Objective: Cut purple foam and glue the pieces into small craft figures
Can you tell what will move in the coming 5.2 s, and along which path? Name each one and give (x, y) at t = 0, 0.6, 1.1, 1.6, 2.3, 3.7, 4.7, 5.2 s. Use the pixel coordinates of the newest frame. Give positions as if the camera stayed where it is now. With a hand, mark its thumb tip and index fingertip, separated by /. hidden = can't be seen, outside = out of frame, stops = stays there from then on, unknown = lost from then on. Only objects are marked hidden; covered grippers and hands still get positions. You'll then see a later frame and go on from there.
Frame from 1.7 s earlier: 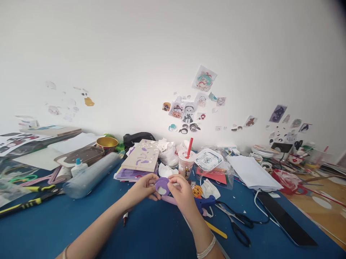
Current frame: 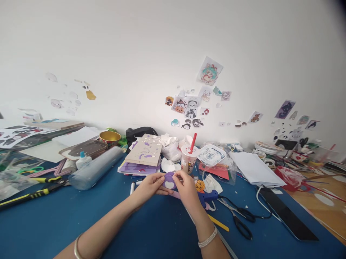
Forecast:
purple foam head with white face: (169, 182) (169, 179) (170, 178) (170, 177) stops
purple foam bangs piece: (169, 177) (170, 174) (170, 173) (171, 172) (169, 171) stops
left hand: (170, 177)/(171, 179) (168, 175)/(170, 176) (168, 175)/(171, 172) (169, 176)/(168, 169) (166, 175)/(167, 167) (164, 177)/(166, 171) stops
right hand: (174, 176)/(172, 178) (175, 176)/(174, 177) (176, 175)/(176, 176) (177, 175)/(176, 175) (175, 178)/(174, 171) stops

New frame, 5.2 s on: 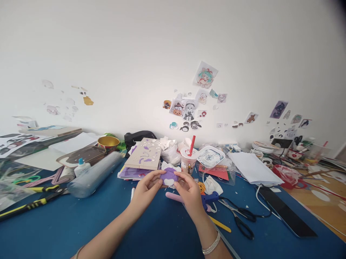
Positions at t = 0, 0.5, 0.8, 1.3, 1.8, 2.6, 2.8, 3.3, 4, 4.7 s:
purple foam head with white face: (169, 179) (169, 179) (169, 179) (170, 180) (171, 181) (173, 194) (173, 194) (173, 182) stops
purple foam bangs piece: (169, 173) (170, 173) (170, 174) (171, 175) (171, 176) (174, 187) (173, 187) (174, 178) stops
left hand: (164, 179)/(166, 173) (164, 179)/(167, 177) (164, 179)/(167, 174) (167, 180)/(168, 173) (168, 183)/(170, 178) (170, 188)/(176, 187) (170, 189)/(175, 188) (169, 182)/(171, 175) stops
right hand: (175, 182)/(173, 174) (176, 181)/(175, 172) (177, 181)/(176, 175) (177, 182)/(176, 176) (175, 184)/(171, 182) (179, 179)/(176, 181) (180, 179)/(176, 181) (182, 176)/(180, 178) (180, 179)/(177, 180) (180, 178)/(177, 180)

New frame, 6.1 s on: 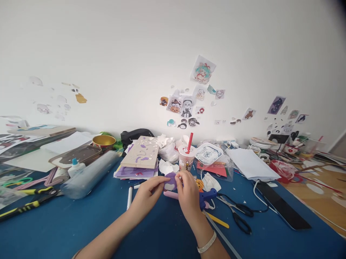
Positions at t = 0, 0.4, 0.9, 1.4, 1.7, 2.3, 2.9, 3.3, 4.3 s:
purple foam head with white face: (170, 183) (163, 201) (160, 217) (165, 216) (162, 220) stops
purple foam bangs piece: (171, 178) (165, 195) (163, 212) (165, 212) (167, 201) (169, 180) (171, 182) stops
blue hot glue gun: (205, 197) (205, 197) (197, 197) (194, 197) (196, 182) (189, 192) (189, 190) (190, 188) (192, 185)
left hand: (164, 183)/(170, 180) (161, 194)/(168, 186) (154, 206)/(159, 200) (164, 225)/(163, 217) (161, 211)/(160, 219) (166, 177)/(171, 180) (165, 177)/(174, 182) (167, 178)/(175, 182) (169, 178)/(174, 183)
right hand: (179, 176)/(175, 179) (194, 178)/(186, 185) (214, 198)/(200, 191) (207, 197)/(194, 191) (201, 186)/(195, 177) (183, 197)/(190, 195) (182, 194)/(194, 196) (184, 191)/(193, 194) (187, 187)/(194, 191)

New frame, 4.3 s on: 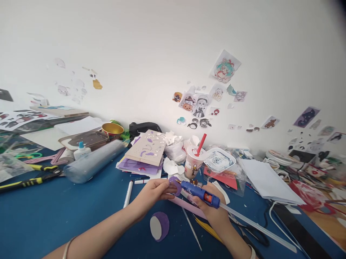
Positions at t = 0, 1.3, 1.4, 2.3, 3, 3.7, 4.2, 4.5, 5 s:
purple foam bangs piece: (175, 186) (168, 176) (168, 176) (169, 176) (173, 183) (176, 192) (177, 195) (178, 195) (174, 197)
blue hot glue gun: (200, 194) (197, 197) (197, 197) (198, 198) (204, 192) (209, 207) stops
left hand: (174, 179)/(179, 187) (165, 172)/(171, 177) (165, 172)/(171, 176) (165, 172)/(171, 177) (169, 176)/(174, 183) (177, 186)/(178, 196) (178, 188)/(179, 201) (175, 183)/(179, 192) (180, 197)/(177, 201)

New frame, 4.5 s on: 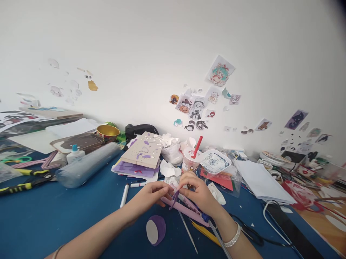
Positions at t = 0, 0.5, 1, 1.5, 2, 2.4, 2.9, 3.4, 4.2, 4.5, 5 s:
purple foam head with white face: (156, 229) (156, 229) (156, 229) (156, 229) (158, 232) (162, 198) (170, 191) (173, 199) stops
purple foam bangs piece: (175, 198) (171, 200) (174, 204) (173, 194) (186, 176) (184, 180) (172, 201) (173, 195) stops
left hand: (172, 186)/(175, 195) (177, 200)/(174, 204) (173, 198)/(170, 203) (167, 200)/(168, 195) (151, 238)/(160, 221) (168, 198)/(165, 198) (172, 189)/(175, 192) (172, 185)/(177, 199) (175, 188)/(177, 199) (176, 191)/(176, 200) (177, 194)/(179, 202)
right hand: (177, 189)/(178, 192) (174, 192)/(175, 195) (175, 192)/(176, 195) (177, 188)/(181, 194) (192, 173)/(193, 178) (192, 175)/(192, 179) (178, 193)/(179, 196) stops

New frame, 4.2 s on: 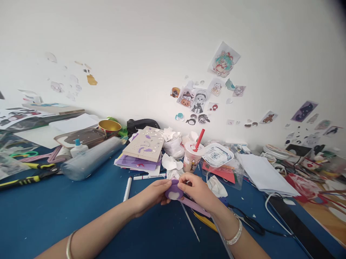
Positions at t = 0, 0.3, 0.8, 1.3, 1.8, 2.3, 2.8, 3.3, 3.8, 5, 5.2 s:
purple foam head with white face: (174, 191) (174, 191) (174, 190) (174, 190) (175, 188) (176, 186) (177, 183) (178, 179) (181, 178) (190, 168) (186, 157)
purple foam bangs piece: (175, 187) (176, 187) (175, 186) (176, 186) (176, 184) (175, 181) (175, 178) (174, 174) (178, 173) (185, 163) (183, 153)
left hand: (176, 180)/(179, 191) (178, 183)/(178, 191) (178, 186)/(180, 194) (178, 185)/(180, 195) (178, 183)/(181, 192) (177, 184)/(176, 190) (177, 182)/(174, 191) (177, 180)/(175, 185) (181, 178)/(174, 195) (190, 172)/(184, 184) (186, 159)/(182, 166)
right hand: (179, 184)/(181, 188) (179, 184)/(181, 188) (179, 183)/(180, 187) (178, 184)/(180, 187) (180, 179)/(179, 179) (179, 185)/(180, 183) (178, 182)/(179, 183) (179, 179)/(182, 188) (178, 184)/(184, 191) (196, 164)/(190, 179) (204, 158)/(192, 162)

